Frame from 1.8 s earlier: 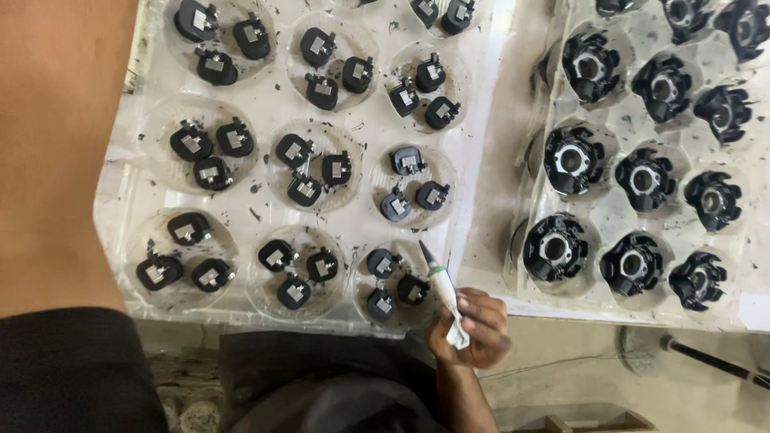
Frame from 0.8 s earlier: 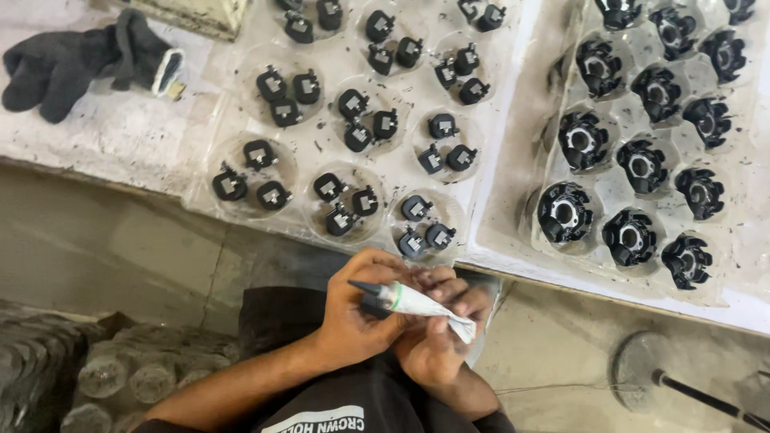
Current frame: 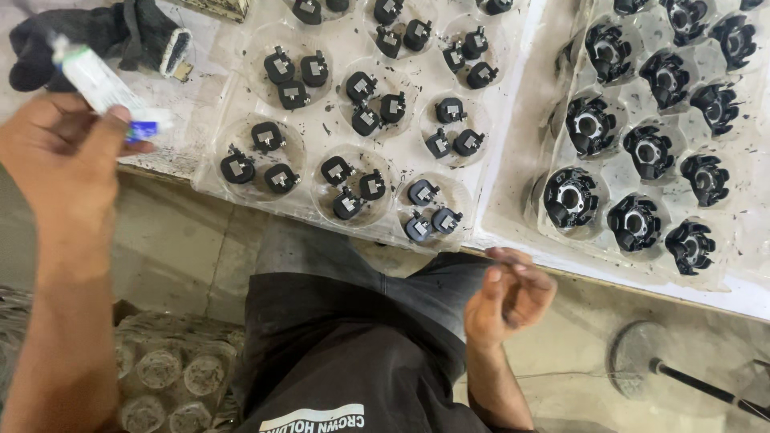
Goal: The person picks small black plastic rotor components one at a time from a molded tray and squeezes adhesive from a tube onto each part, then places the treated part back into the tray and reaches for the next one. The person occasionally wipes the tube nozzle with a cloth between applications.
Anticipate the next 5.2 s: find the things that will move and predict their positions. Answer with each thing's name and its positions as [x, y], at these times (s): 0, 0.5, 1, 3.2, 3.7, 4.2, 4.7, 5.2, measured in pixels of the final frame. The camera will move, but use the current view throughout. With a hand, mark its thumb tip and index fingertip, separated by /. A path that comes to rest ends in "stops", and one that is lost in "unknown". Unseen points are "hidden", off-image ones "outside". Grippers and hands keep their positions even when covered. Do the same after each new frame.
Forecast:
white adhesive tube with nozzle: [102, 87] [136, 90] [146, 66] [632, 337] [583, 330] [531, 342] stops
round black stator with metal ring: hidden hidden hidden hidden [501, 206] [493, 252] stops
left hand: [121, 98]/[117, 98] [133, 77]/[132, 75] [139, 80]/[131, 74] unknown
right hand: [496, 271]/[522, 268] [558, 253]/[581, 256] [539, 265]/[560, 267] [636, 347]/[651, 349] [589, 346]/[607, 350] [537, 358]/[559, 363] [538, 343]/[557, 360] [545, 359]/[556, 368]

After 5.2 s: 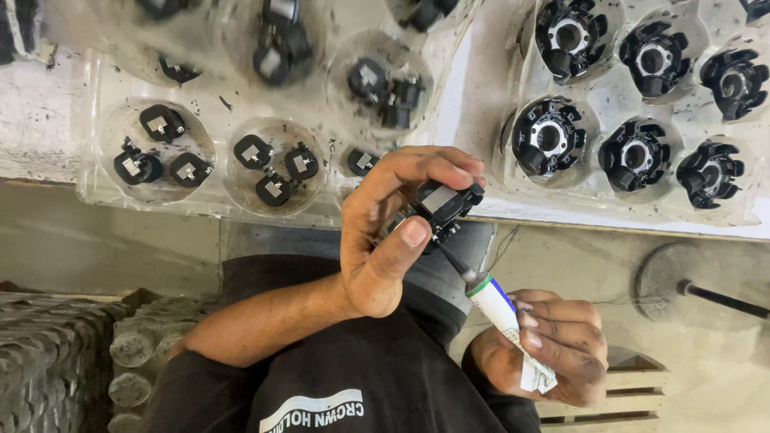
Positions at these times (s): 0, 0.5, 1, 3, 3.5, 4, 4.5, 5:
white adhesive tube with nozzle: [500, 310] [518, 315] [503, 307] [534, 212] [560, 194] [582, 201] [515, 205] [474, 220]
small black rotor component: hidden [145, 149] [145, 149] hidden hidden hidden [160, 132] [114, 104]
left hand: [418, 227]/[450, 187] [358, 182]/[419, 163] [373, 173]/[432, 162] unknown
right hand: [514, 327]/[533, 333] [532, 336]/[558, 344] [510, 320]/[535, 332] [538, 227]/[554, 233] [565, 201]/[579, 210] [593, 217]/[610, 214] [535, 227]/[566, 207] [487, 244]/[504, 215]

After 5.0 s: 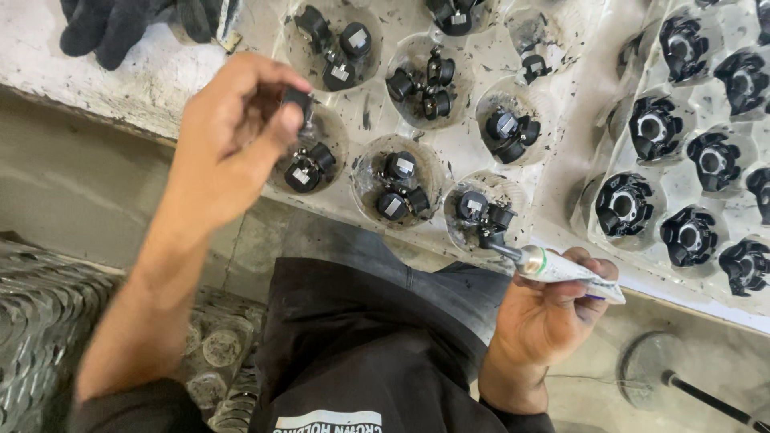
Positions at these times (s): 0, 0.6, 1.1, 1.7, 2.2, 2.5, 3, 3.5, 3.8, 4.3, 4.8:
white adhesive tube with nozzle: [562, 269] [514, 293] [512, 298] [512, 300] [540, 312] [524, 302] [520, 300] [555, 285] [545, 284] [546, 279] [540, 278]
small black rotor component: [296, 106] [429, 222] [441, 223] [439, 218] [458, 244] [458, 249] [452, 241] [365, 179] [278, 111] [282, 127] hidden
left hand: [301, 117]/[303, 98] [435, 238]/[434, 195] [440, 245]/[451, 190] [441, 246]/[449, 190] [446, 265]/[462, 216] [442, 268]/[463, 227] [436, 254]/[456, 223] [373, 198]/[367, 150] [268, 125]/[273, 94] [278, 139]/[291, 117] [338, 155]/[331, 117]
right hand: [576, 293]/[589, 271] [518, 310]/[551, 318] [517, 295]/[545, 316] [529, 305]/[549, 321] [546, 329]/[583, 339] [531, 311]/[564, 330] [520, 308]/[556, 326] [567, 288]/[603, 304] [550, 286]/[590, 300] [553, 286]/[590, 297] [546, 290]/[579, 303]

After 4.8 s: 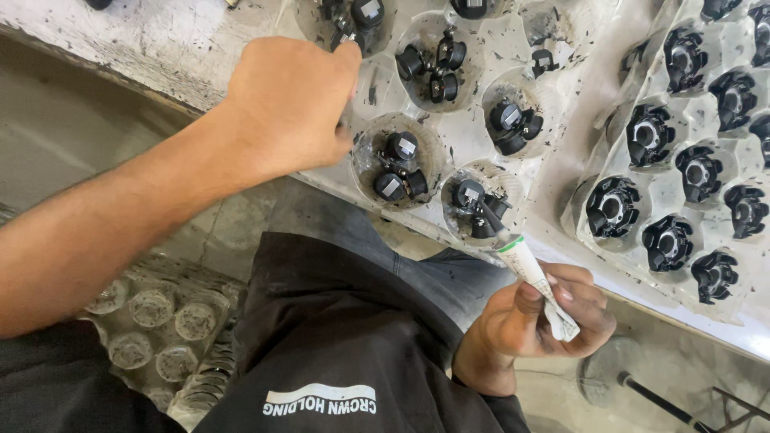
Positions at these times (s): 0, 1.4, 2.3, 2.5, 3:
white adhesive tube with nozzle: [529, 271] [488, 288] [495, 286] [529, 290] [511, 295]
small black rotor component: hidden [428, 214] [427, 213] [440, 218] [448, 235]
left hand: [339, 131]/[334, 91] [418, 231]/[436, 186] [427, 239]/[437, 187] [435, 240]/[449, 193] [433, 252]/[455, 217]
right hand: [535, 283]/[565, 297] [491, 294]/[520, 308] [508, 295]/[532, 308] [535, 300]/[568, 314] [518, 303]/[544, 318]

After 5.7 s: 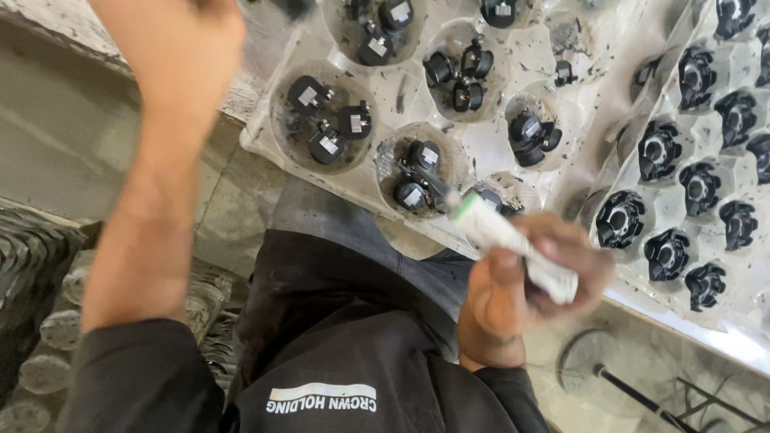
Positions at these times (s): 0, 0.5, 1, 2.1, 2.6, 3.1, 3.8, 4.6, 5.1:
white adhesive tube with nozzle: [503, 237] [403, 132] [399, 171] [416, 210] [400, 231] [403, 237] [405, 235] [404, 252] [412, 255]
dark grey cloth glove: hidden [342, 96] [338, 153] [375, 240] [399, 209] [392, 203] [397, 204] [395, 220] [401, 217]
right hand: [505, 243]/[552, 245] [419, 142]/[450, 139] [420, 170]/[438, 153] [439, 191]/[426, 187] [396, 257]/[392, 239] [409, 250]/[390, 248] [401, 260]/[394, 250] [422, 288]/[403, 265] [418, 290]/[417, 288]

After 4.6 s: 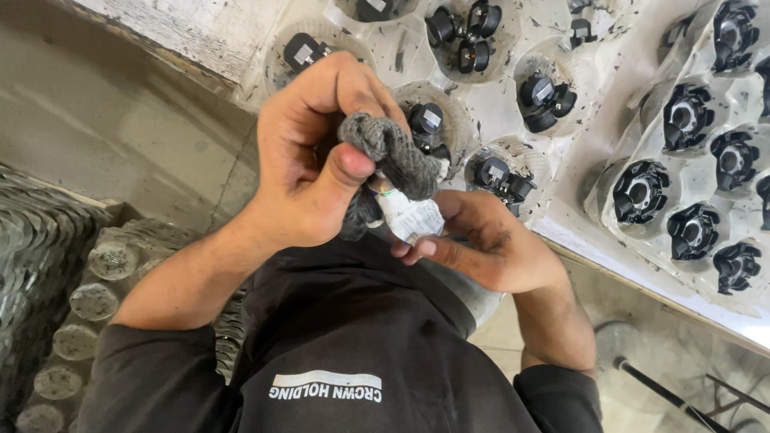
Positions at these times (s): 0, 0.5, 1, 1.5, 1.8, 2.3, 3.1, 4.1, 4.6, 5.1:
white adhesive tube with nozzle: [408, 213] [415, 216] [409, 211] [423, 217] [414, 214] [418, 214] [412, 211] [430, 215] [446, 234] [477, 227]
dark grey cloth glove: [387, 156] [395, 155] [396, 162] [405, 165] [396, 156] [408, 176] [395, 158] [381, 184] [399, 194] [422, 252]
left hand: [361, 168]/[374, 135] [369, 162]/[381, 142] [370, 173]/[380, 150] [386, 175]/[392, 156] [375, 163]/[382, 151] [394, 183]/[394, 167] [377, 167]/[381, 151] [361, 130]/[391, 122] [376, 189]/[390, 171] [419, 246]/[409, 238]
right hand: [426, 249]/[407, 227] [422, 253]/[421, 251] [410, 228]/[410, 225] [442, 237]/[420, 240] [429, 238]/[413, 230] [415, 226]/[407, 220] [412, 249]/[404, 234] [434, 296]/[478, 214] [463, 276]/[469, 245] [504, 228]/[511, 206]

